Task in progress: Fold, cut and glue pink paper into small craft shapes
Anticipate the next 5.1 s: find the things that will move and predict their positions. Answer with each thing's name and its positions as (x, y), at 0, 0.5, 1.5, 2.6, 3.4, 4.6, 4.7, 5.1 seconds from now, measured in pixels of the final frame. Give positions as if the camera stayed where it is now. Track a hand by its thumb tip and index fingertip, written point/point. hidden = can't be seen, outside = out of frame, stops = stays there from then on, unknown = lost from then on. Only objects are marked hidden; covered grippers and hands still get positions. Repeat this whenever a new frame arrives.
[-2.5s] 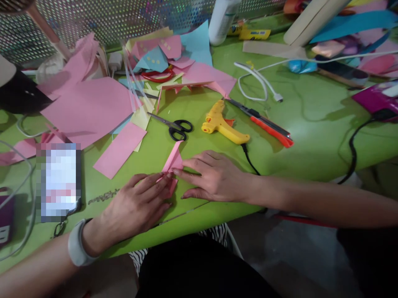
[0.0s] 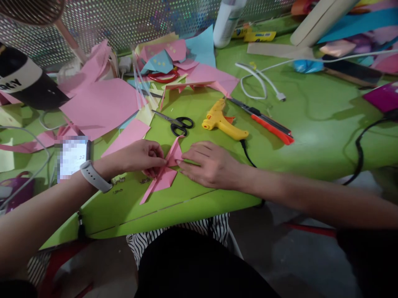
left hand: (169, 165)/(164, 164) (164, 171)/(162, 163) (161, 184)/(167, 180) (164, 183)/(164, 181) (164, 183)/(170, 176) (168, 167)/(166, 165) (166, 168)/(167, 164) (158, 183)/(162, 167)
right hand: (184, 171)/(178, 166) (177, 170)/(178, 163) (175, 165)/(178, 166) (174, 163)/(172, 160) (176, 165)/(170, 163) (181, 164)/(172, 161) (181, 164)/(172, 161) (171, 164)/(165, 160)

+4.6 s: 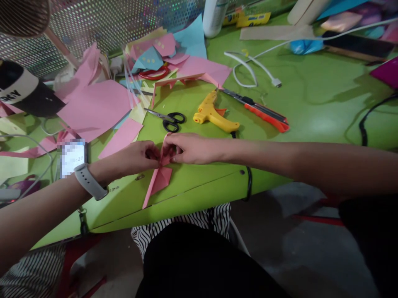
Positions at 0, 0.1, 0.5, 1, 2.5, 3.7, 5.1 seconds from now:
folded pink paper piece: (160, 170) (159, 170) (156, 172) (139, 169) (155, 162) stops
left hand: (160, 164)/(159, 162) (158, 165)/(159, 162) (150, 180)/(154, 165) (133, 182)/(136, 162) (150, 181)/(157, 172) (147, 179)/(152, 172) (149, 178)/(151, 175)
right hand: (173, 160)/(165, 158) (173, 160)/(164, 158) (162, 161)/(157, 158) (141, 164)/(153, 162) (160, 160)/(162, 159) (161, 159)/(162, 162) (163, 167)/(166, 167)

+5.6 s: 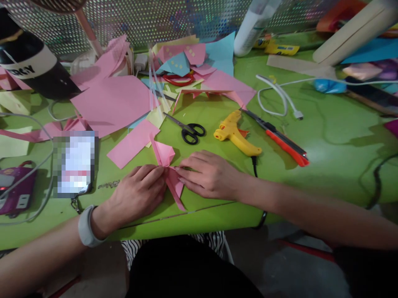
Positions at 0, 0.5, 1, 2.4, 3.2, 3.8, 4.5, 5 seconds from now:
left hand: (161, 186)/(165, 181) (161, 185)/(166, 180) (165, 186)/(165, 182) (166, 189)/(168, 183) (168, 195)/(167, 181) (166, 195)/(165, 182) (179, 207)/(162, 187) (178, 207)/(165, 184)
right hand: (180, 180)/(177, 173) (179, 185)/(180, 176) (180, 183)/(179, 173) (179, 169)/(179, 171) (182, 170)/(179, 174) (187, 177)/(184, 175) (190, 177)/(190, 178) (177, 171)/(188, 177)

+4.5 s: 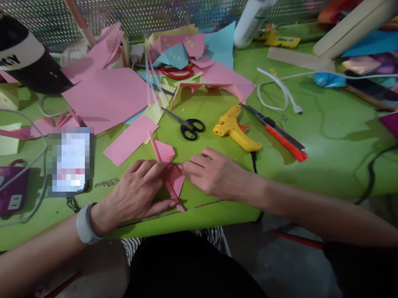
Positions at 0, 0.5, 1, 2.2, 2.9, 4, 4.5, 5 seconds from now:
left hand: (178, 205)/(161, 185) (178, 204)/(164, 182) (179, 207)/(169, 177) (179, 202)/(178, 169) (179, 204)/(172, 179) (179, 205)/(165, 181) (180, 206)/(164, 182) (175, 209)/(164, 184)
right hand: (189, 174)/(190, 175) (176, 168)/(188, 174) (178, 172)/(191, 173) (179, 172)/(191, 173) (184, 169)/(190, 174) (177, 167)/(186, 175) (176, 168)/(188, 174) (175, 162)/(174, 155)

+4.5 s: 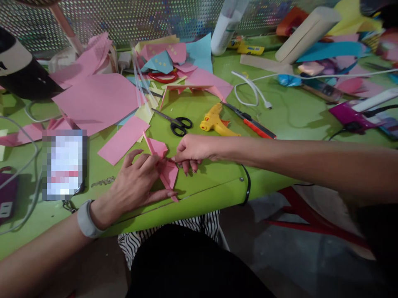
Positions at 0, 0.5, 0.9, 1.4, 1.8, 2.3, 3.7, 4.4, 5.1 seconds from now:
left hand: (176, 196)/(159, 177) (171, 200)/(160, 179) (171, 199)/(162, 173) (164, 195)/(166, 169) (159, 194)/(167, 169) (158, 194)/(165, 172) (163, 198)/(166, 170) stops
right hand: (169, 163)/(181, 167) (168, 156)/(166, 151) (169, 161)/(168, 154) (166, 157)/(165, 157) (167, 160)/(167, 159) (163, 157)/(167, 158) (165, 157)/(160, 149) (168, 155)/(157, 142) (169, 156)/(156, 142)

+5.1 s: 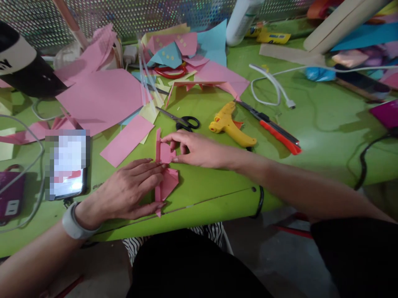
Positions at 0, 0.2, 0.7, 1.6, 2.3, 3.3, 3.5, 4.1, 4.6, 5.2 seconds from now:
folded pink paper piece: (165, 170) (163, 168) (162, 170) (160, 171) (160, 171) (161, 171) (161, 172) (160, 171) (153, 177) (145, 173)
left hand: (163, 203)/(168, 179) (163, 204)/(168, 184) (161, 203)/(165, 189) (153, 185)/(152, 184) (154, 186)/(150, 185) (153, 184)/(150, 184) (153, 184)/(151, 183) (154, 185)/(149, 185) (143, 185)/(145, 164) (139, 169)/(135, 175)
right hand: (172, 160)/(159, 143) (169, 162)/(159, 144) (168, 164)/(158, 145) (166, 167)/(158, 145) (163, 168)/(158, 145) (167, 167)/(158, 143) (166, 168)/(158, 144) (171, 163)/(158, 145) (161, 147)/(157, 142) (167, 156)/(169, 153)

